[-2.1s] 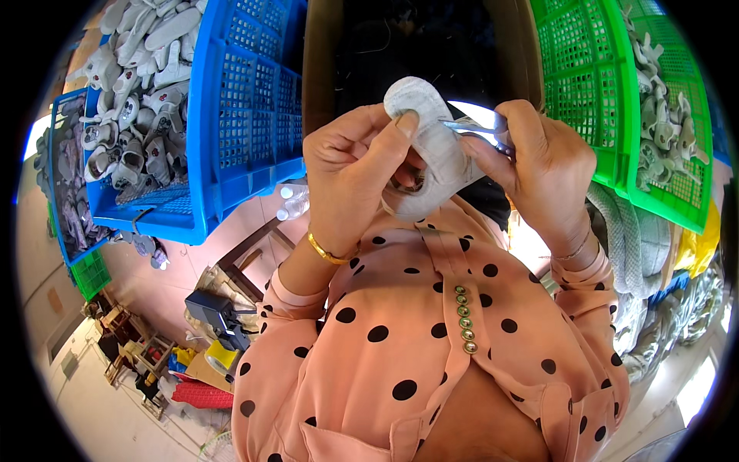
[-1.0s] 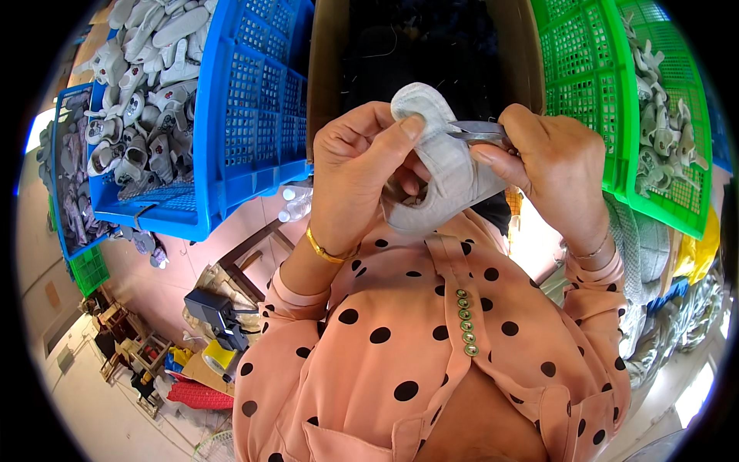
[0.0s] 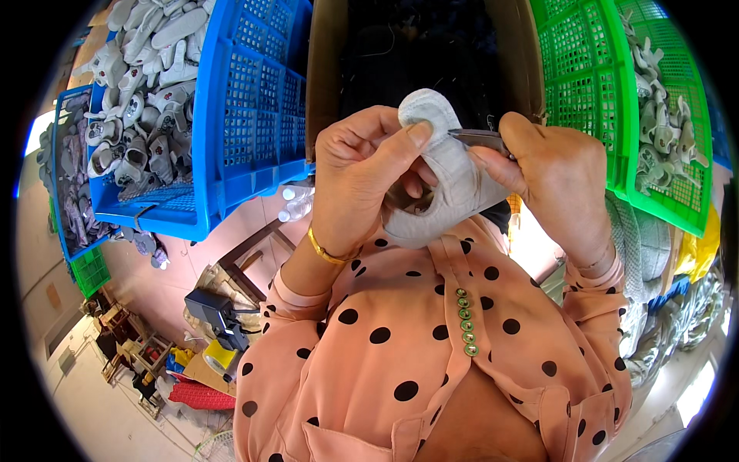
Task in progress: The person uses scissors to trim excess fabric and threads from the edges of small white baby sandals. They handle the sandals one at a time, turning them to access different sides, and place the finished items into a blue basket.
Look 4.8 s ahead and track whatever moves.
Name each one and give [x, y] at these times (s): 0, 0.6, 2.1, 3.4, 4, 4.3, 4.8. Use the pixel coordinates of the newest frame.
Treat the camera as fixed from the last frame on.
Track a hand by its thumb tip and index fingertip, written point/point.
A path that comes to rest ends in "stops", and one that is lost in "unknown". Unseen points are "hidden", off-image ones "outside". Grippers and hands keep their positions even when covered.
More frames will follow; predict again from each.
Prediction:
white baby sandal with tractor print: [448, 181] [450, 205] [435, 169] [435, 172] [438, 178] [443, 186] [437, 177]
small metal thread scissors: [483, 139] [491, 114] [453, 149] [460, 130] [455, 134] [447, 142] [478, 131]
left hand: [422, 131]/[428, 133] [440, 150]/[443, 160] [411, 137]/[411, 147] [414, 136]/[413, 132] [425, 142]/[421, 139] [427, 145]/[424, 144] [416, 131]/[414, 124]
right hand: [478, 158]/[522, 154] [487, 133]/[496, 116] [446, 162]/[479, 154] [440, 134]/[449, 139] [441, 148]/[454, 143] [440, 157]/[451, 147] [454, 136]/[460, 149]

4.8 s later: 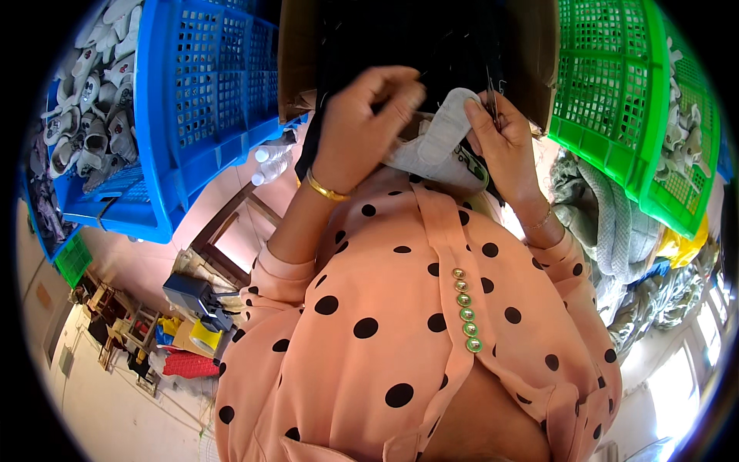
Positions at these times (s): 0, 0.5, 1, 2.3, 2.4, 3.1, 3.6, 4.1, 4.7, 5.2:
white baby sandal with tractor print: [439, 150] [444, 149] [442, 152] [441, 155] [442, 156] [443, 160] [444, 162] stops
small metal thread scissors: [493, 102] [474, 105] [470, 105] [474, 104] [474, 107] [474, 113] [470, 119] [470, 122] stops
left hand: [418, 96]/[414, 84] [439, 117]/[442, 108] [435, 120]/[440, 110] [434, 126]/[443, 119] [436, 126]/[445, 119] [437, 132]/[445, 123] [439, 136]/[449, 129] stops
right hand: [465, 104]/[469, 119] [462, 120]/[507, 120] [457, 122]/[501, 121] [464, 115]/[508, 108] [465, 120]/[509, 113] [473, 124]/[512, 113] [469, 130]/[503, 116] [472, 134]/[507, 119] [476, 140]/[508, 118] [477, 141]/[508, 119]

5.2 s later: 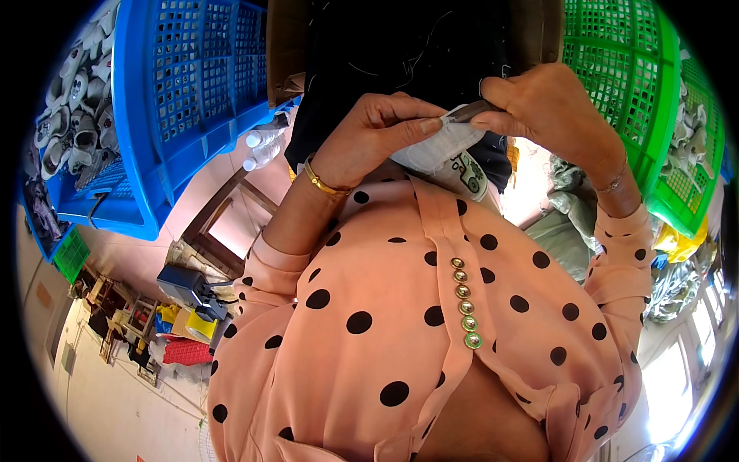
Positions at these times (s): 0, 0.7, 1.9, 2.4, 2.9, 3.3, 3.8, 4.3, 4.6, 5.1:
white baby sandal with tractor print: [442, 155] [443, 154] [445, 139] [429, 123] [431, 126] [432, 130] [431, 135] [427, 126] [422, 113] [442, 82]
small metal thread scissors: [472, 111] [470, 113] [493, 58] [468, 96] [510, 64] [480, 89] [472, 92] [447, 78] [468, 58] [507, 45]
left hand: [437, 126]/[450, 119] [438, 130]/[450, 122] [440, 131]/[436, 111] [426, 79]/[427, 94] [414, 71]/[426, 81] [412, 74]/[423, 82] [413, 77]/[420, 90] [414, 76]/[417, 93] [398, 61]/[405, 72] [427, 121]/[442, 95]
right hand: [478, 127]/[511, 106] [474, 123]/[507, 112] [471, 67]/[464, 86] [460, 114]/[469, 93] [497, 76]/[519, 69] [473, 111]/[522, 88] [470, 106]/[518, 95] [463, 81]/[474, 59] [481, 58]/[497, 43] [497, 59]/[480, 56]

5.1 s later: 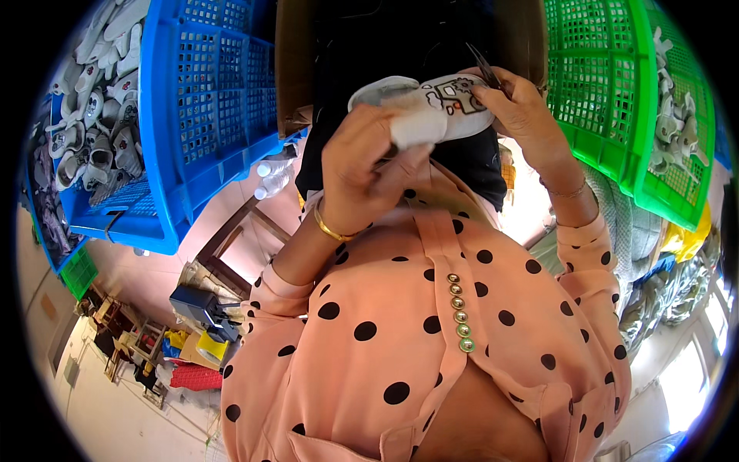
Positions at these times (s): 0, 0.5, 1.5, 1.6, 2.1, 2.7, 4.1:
white baby sandal with tractor print: [430, 110] [438, 90] [455, 25] [450, 25] [421, 88] [430, 134] [442, 164]
small metal thread scissors: [486, 69] [532, 78] [571, 85] [566, 87] [502, 154] [514, 144] [446, 130]
left hand: [417, 145]/[428, 122] [341, 175]/[368, 161] [240, 117]/[232, 88] [259, 110]/[251, 78] [442, 140]/[429, 92] [381, 150]/[388, 130] [415, 134]/[418, 131]
right hand: [477, 84]/[464, 82] [505, 86]/[496, 55] [539, 71]/[545, 38] [534, 75]/[543, 41] [475, 128]/[495, 90] [493, 133]/[489, 102] [448, 138]/[474, 128]

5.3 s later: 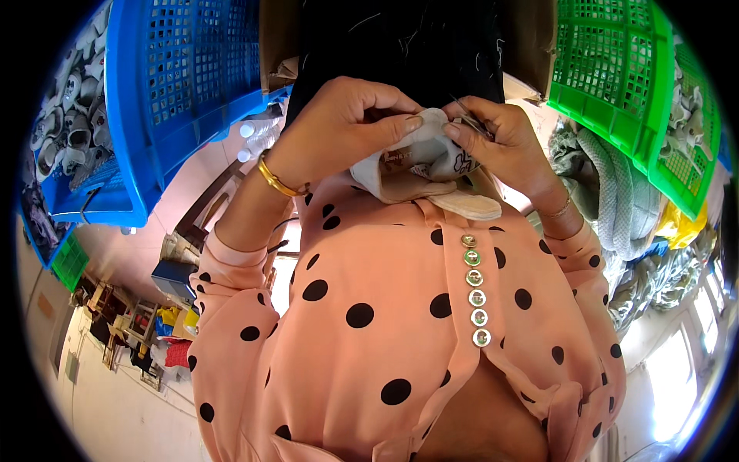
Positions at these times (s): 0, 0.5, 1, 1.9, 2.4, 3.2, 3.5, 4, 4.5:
white baby sandal with tractor print: [421, 159] [413, 164] [413, 163] [417, 161] [422, 156] [427, 130] [416, 101] [415, 98] [417, 105]
small metal thread scissors: [473, 122] [454, 123] [435, 122] [458, 102] [460, 95] [474, 85] [455, 68] [451, 65] [431, 84]
left hand: [413, 124]/[420, 118] [394, 127]/[406, 122] [393, 127]/[404, 120] [403, 127]/[413, 117] [335, 74]/[338, 53] [401, 95]/[403, 75] [396, 69]/[399, 55] [403, 93]/[400, 79] [404, 84]/[399, 81]
right hand: [445, 133]/[445, 121] [443, 148]/[482, 124] [432, 139]/[466, 123] [434, 119]/[438, 118] [436, 110]/[449, 121] [442, 91]/[445, 93] [430, 72]/[438, 79] [432, 77]/[455, 76] [438, 96]/[466, 87]

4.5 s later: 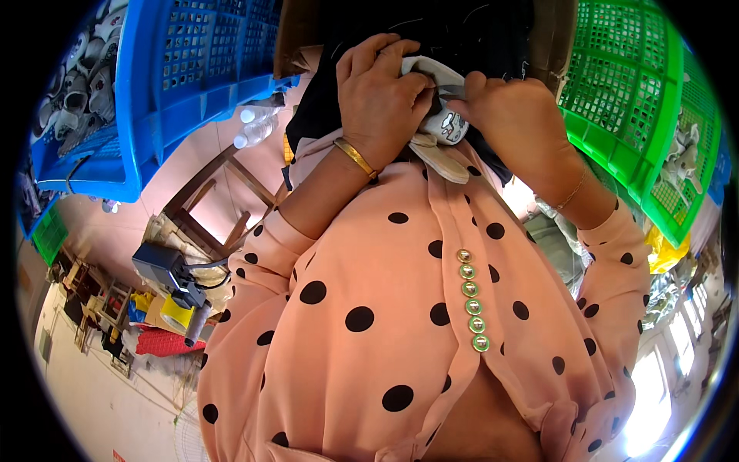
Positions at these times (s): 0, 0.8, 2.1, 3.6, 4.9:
white baby sandal with tractor print: [436, 111] [439, 109] [438, 112] [444, 127] [464, 133]
small metal thread scissors: [454, 92] [447, 88] [497, 78] [505, 98] [532, 120]
left hand: [426, 89]/[422, 84] [426, 91]/[424, 87] [425, 72]/[407, 67] [464, 89]/[464, 85] [463, 70]/[459, 65]
right hand: [459, 105]/[488, 101] [468, 122]/[476, 103] [490, 91]/[505, 74] [528, 117]/[535, 113] [501, 124]/[518, 132]

